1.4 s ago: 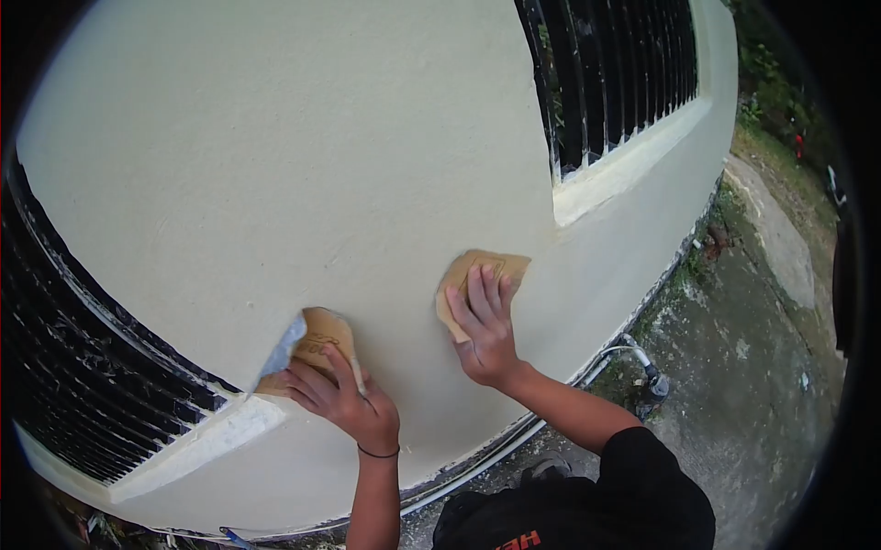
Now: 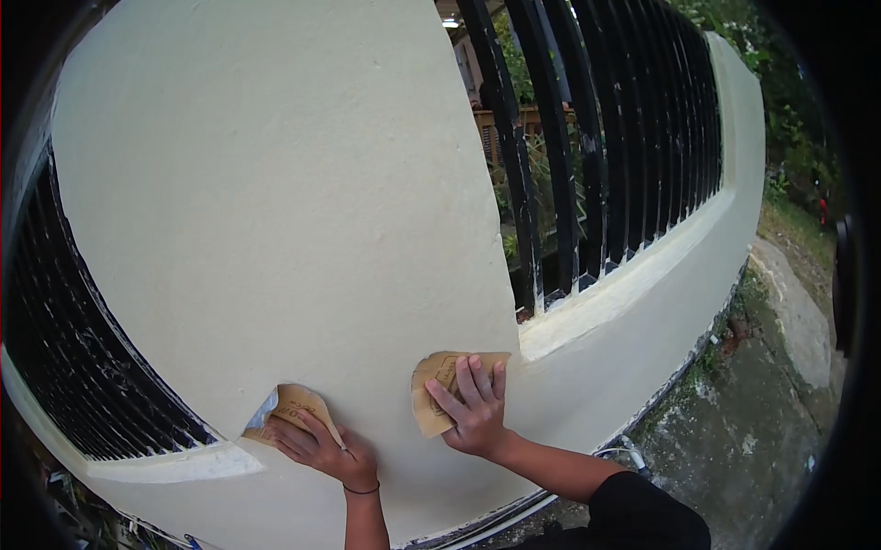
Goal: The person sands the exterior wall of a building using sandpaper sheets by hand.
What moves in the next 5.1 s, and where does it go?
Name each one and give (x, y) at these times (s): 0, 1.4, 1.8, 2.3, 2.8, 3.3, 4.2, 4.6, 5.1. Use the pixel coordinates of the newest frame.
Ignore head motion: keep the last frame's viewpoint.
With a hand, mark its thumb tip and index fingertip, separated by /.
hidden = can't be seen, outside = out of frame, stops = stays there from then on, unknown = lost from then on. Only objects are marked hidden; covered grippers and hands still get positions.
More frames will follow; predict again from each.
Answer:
tan and grey sandpaper sheet: (292, 418) (335, 451) (222, 373) (270, 435) (308, 453) (334, 457) (347, 457) (342, 459) (295, 440)
tan and grey sandpaper sheet: (456, 388) (452, 444) (450, 357) (503, 365) (505, 412) (507, 412) (462, 416) (447, 414) (440, 394)
left hand: (336, 426)/(296, 407) (370, 464)/(346, 442) (269, 401)/(236, 370) (310, 449)/(278, 430) (349, 461)/(312, 452) (371, 460)/(343, 449) (366, 470)/(351, 447) (360, 476)/(344, 456) (320, 458)/(295, 436)
right hand: (440, 409)/(427, 381) (434, 464)/(432, 441) (427, 388)/(434, 345) (479, 391)/(485, 356) (487, 437)/(486, 411) (494, 437)/(495, 413) (453, 430)/(459, 401) (428, 430)/(445, 398) (418, 413)/(440, 377)

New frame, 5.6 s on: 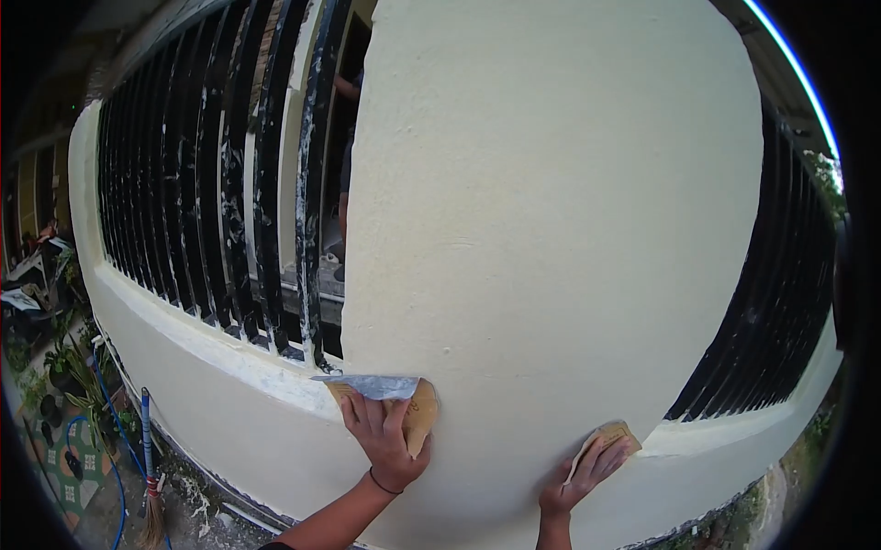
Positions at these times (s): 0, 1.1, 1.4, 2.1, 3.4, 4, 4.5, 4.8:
tan and grey sandpaper sheet: (385, 406) (511, 175) (550, 133) (570, 30) (264, 421) (295, 468) (246, 415) (366, 484)
tan and grey sandpaper sheet: (606, 447) (719, 249) (720, 220) (737, 138) (658, 478) (544, 521) (542, 474) (451, 521)
left hand: (426, 427)/(402, 398) (543, 241)/(581, 173) (582, 209)/(620, 149) (626, 83)/(627, 12) (294, 429)/(285, 423) (311, 462)/(305, 448) (272, 424)/(263, 416) (400, 500)/(382, 479)
right hand: (571, 460)/(603, 435) (686, 280)/(698, 228) (687, 251)/(700, 197) (707, 163)/(722, 118) (634, 479)/(655, 477) (536, 512)/(549, 513) (513, 468)/(551, 448) (454, 524)/(434, 511)

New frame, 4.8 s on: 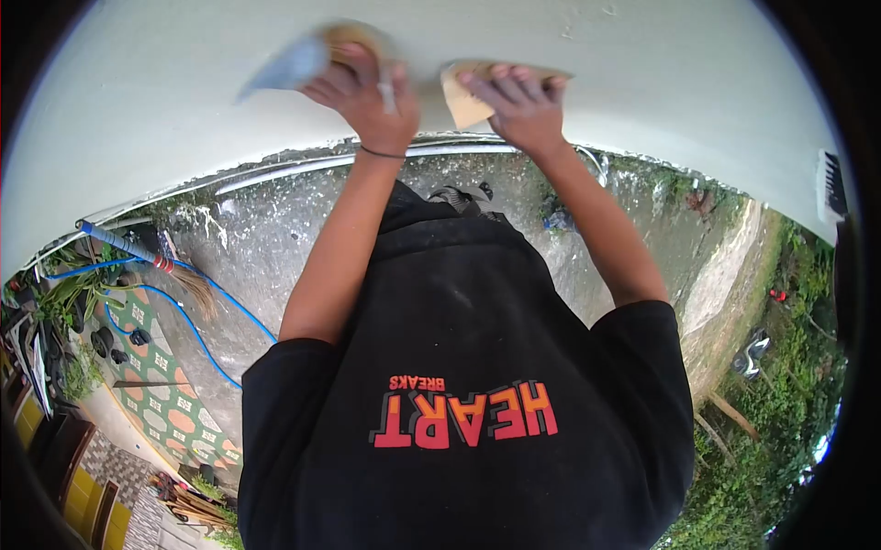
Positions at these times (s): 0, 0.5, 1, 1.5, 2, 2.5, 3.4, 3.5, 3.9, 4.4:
tan and grey sandpaper sheet: (319, 60) (416, 37) (468, 23) outside hidden (535, 24) (766, 113) (775, 121) (736, 96) (737, 123)
tan and grey sandpaper sheet: (496, 89) (604, 79) (716, 109) (776, 182) (785, 196) (757, 172) (787, 192) (794, 199) (782, 190) (799, 205)
left hand: (400, 65)/(348, 36) (489, 60)/(476, 23) (542, 37)/(466, 1) (513, 13)/outside unknown
right hand: (498, 93)/(464, 73) (557, 75)/(568, 48) (661, 96)/(714, 88) (767, 160)/(755, 143) (785, 184)/(769, 162) (754, 164)/(745, 151) (787, 191)/(784, 187) (793, 195)/(783, 179) (782, 188)/(770, 171) (800, 204)/(791, 190)

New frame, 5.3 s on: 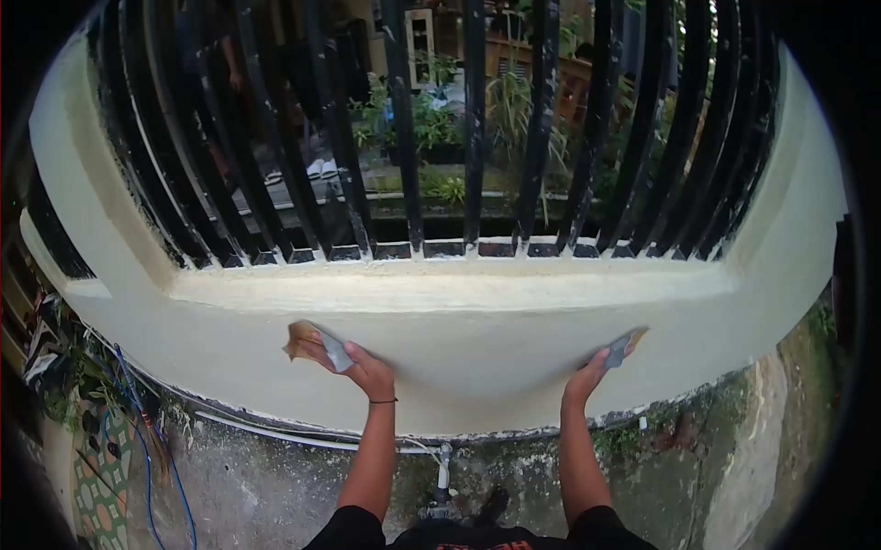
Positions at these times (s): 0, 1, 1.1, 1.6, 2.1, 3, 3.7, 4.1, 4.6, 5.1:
tan and grey sandpaper sheet: (317, 345) (600, 365) (568, 360) (566, 358) (673, 337) (746, 278) (761, 263) (795, 201) (752, 278) (728, 304)
tan and grey sandpaper sheet: (624, 345) (653, 357) (692, 342) (724, 333) (757, 315) (776, 297) (809, 256) (831, 218) (788, 275) (775, 296)
left hand: (348, 347)/(309, 344) (618, 362)/(590, 358) (593, 353)/(557, 352) (593, 349)/(552, 353) (684, 321)/(656, 326) (747, 287)/(749, 269) (763, 273)/(766, 253) (793, 217)/(798, 196) (753, 287)/(758, 270) (732, 304)/(726, 295)
right hand: (606, 350)/(629, 346) (647, 358)/(660, 353) (682, 343)/(691, 338) (723, 331)/(723, 337) (751, 316)/(756, 312) (771, 301)/(778, 293) (806, 260)/(811, 253) (825, 224)/(832, 216) (776, 284)/(787, 269) (766, 301)/(776, 291)

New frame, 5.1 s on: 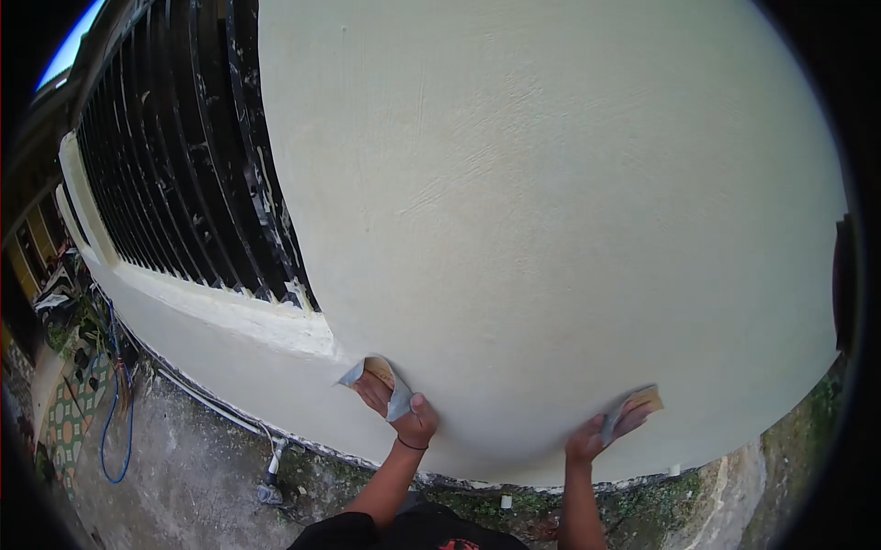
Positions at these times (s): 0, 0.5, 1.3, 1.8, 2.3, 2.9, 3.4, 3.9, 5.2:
tan and grey sandpaper sheet: (379, 385) (339, 354) hidden hidden hidden hidden hidden hidden hidden
tan and grey sandpaper sheet: (632, 411) (702, 396) (699, 421) (698, 432) (743, 412) (767, 395) (806, 370) (828, 351) (816, 353)
left hand: (416, 393)/(375, 371) (390, 373)/(336, 348) unknown
right hand: (601, 415)/(636, 402) (675, 396)/(699, 386) unknown

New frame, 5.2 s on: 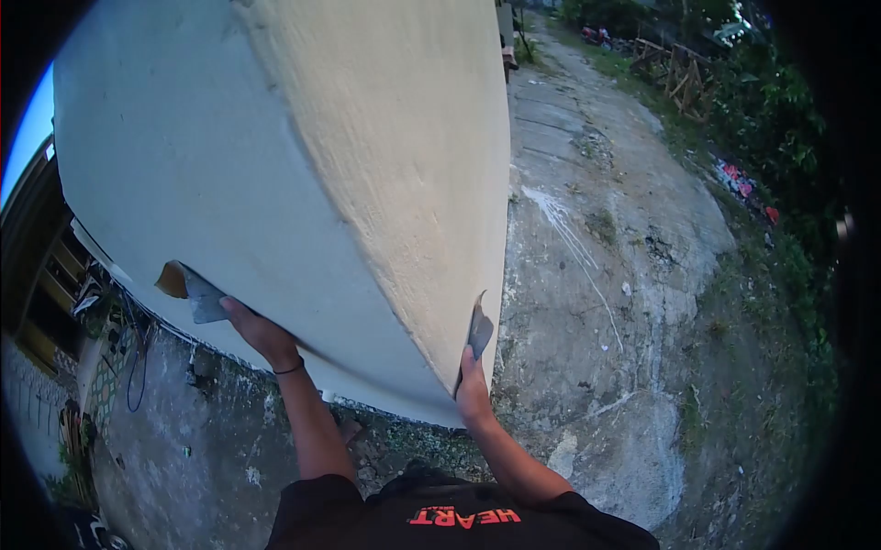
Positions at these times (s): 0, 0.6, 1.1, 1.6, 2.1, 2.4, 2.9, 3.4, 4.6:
tan and grey sandpaper sheet: (193, 291) (216, 300) (194, 304) (161, 283) (162, 286) (157, 293) (152, 294) (142, 293) (119, 276)
tan and grey sandpaper sheet: (479, 327) (360, 342) (242, 309) (190, 301) (166, 296) (169, 298) (177, 310) hidden (125, 283)
left hand: (231, 308)/(244, 280) (223, 310)/(216, 284) (204, 318)/(201, 301) (168, 297)/(164, 285) (168, 298)/(160, 291) (162, 301)/(155, 296) (155, 300)/(150, 296) (143, 297)/(141, 294) (120, 280)/(119, 278)
right hand: (467, 339)/(469, 315) (320, 336)/(391, 311) (230, 305)/(246, 289) unknown

